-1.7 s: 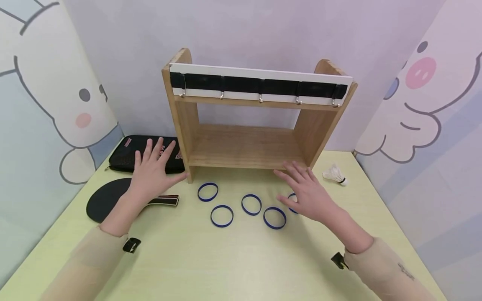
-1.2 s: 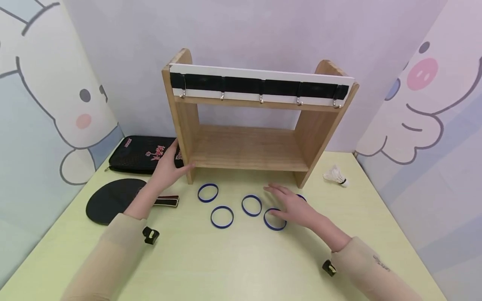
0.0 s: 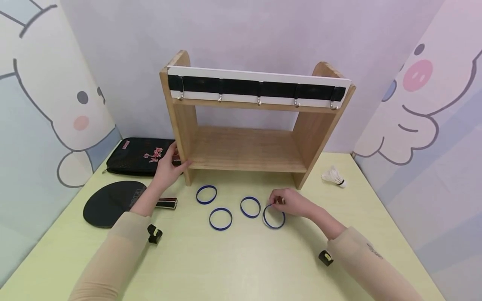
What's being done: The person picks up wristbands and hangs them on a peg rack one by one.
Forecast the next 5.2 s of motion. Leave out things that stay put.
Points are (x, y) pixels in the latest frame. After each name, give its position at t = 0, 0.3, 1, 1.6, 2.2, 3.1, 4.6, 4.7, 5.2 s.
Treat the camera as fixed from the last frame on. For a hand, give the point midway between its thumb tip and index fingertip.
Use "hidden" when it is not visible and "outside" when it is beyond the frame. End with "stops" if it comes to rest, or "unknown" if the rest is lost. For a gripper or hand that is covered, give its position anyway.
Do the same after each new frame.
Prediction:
blue wristband: (274, 216) (270, 211) (252, 189) (224, 153) (191, 119) (186, 111) stops
right hand: (272, 208) (272, 204) (258, 181) (233, 143) (205, 113) (198, 113) (244, 191) (246, 197) (254, 211)

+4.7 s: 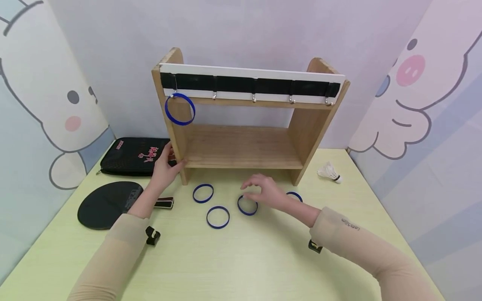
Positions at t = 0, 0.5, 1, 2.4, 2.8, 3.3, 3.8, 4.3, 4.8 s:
blue wristband: (247, 205) (247, 205) (247, 204) (246, 190) (244, 179) (234, 155) (220, 123) (214, 105) (216, 108)
right hand: (243, 195) (251, 209) (254, 216) (251, 191) (248, 178) (242, 148) (235, 116) (228, 100) (227, 105)

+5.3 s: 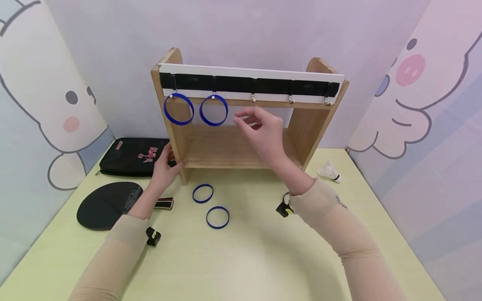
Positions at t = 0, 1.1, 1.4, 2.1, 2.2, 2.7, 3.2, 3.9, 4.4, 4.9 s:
blue wristband: (289, 201) (289, 201) (289, 201) (292, 201) (292, 201) (292, 201) (288, 198) (285, 179) (282, 164) (274, 145)
right hand: (235, 116) (277, 179) (287, 188) (296, 194) (297, 194) (296, 195) (291, 192) (292, 172) (292, 157) (287, 136)

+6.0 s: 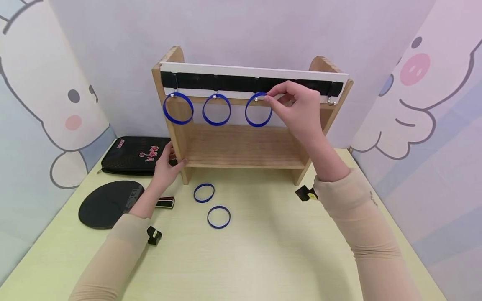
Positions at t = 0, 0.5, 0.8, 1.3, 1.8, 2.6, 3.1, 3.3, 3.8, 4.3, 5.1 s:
blue wristband: (218, 217) (218, 217) (218, 217) (218, 217) (218, 217) (218, 217) (218, 217) (219, 217) (219, 217) (231, 215) (245, 193)
right hand: (268, 94) (270, 97) (275, 103) (259, 138) (242, 170) (227, 205) (222, 212) (219, 212) (221, 211) (230, 207) (247, 187)

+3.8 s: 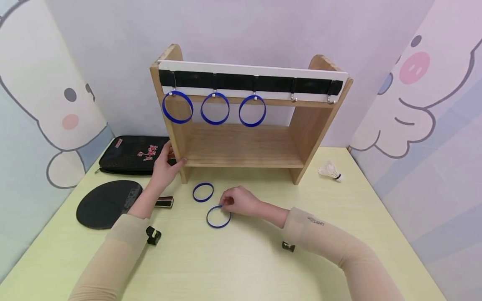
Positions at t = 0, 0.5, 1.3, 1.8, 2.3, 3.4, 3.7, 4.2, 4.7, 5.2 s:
blue wristband: (218, 217) (230, 214) (244, 192) (262, 172) (281, 147) (297, 107) (295, 110) (288, 111) stops
right hand: (221, 210) (229, 207) (246, 186) (267, 164) (290, 136) (306, 92) (303, 95) (307, 97) (284, 128) (251, 158)

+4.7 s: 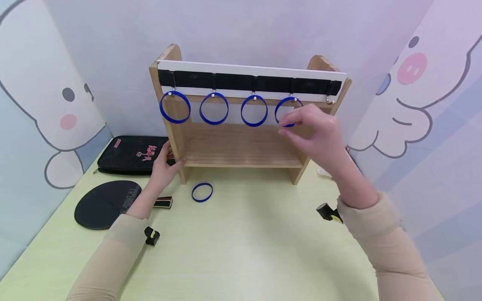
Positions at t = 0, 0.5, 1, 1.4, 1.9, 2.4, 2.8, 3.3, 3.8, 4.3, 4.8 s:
blue wristband: (202, 192) (202, 192) (202, 192) (202, 192) (202, 192) (202, 192) (207, 193) (217, 192) (225, 194) (240, 180) (262, 160)
right hand: (283, 128) (251, 158) (229, 183) (218, 193) (210, 198) (210, 200) (216, 199) (223, 194) (229, 195) (244, 178) (269, 153)

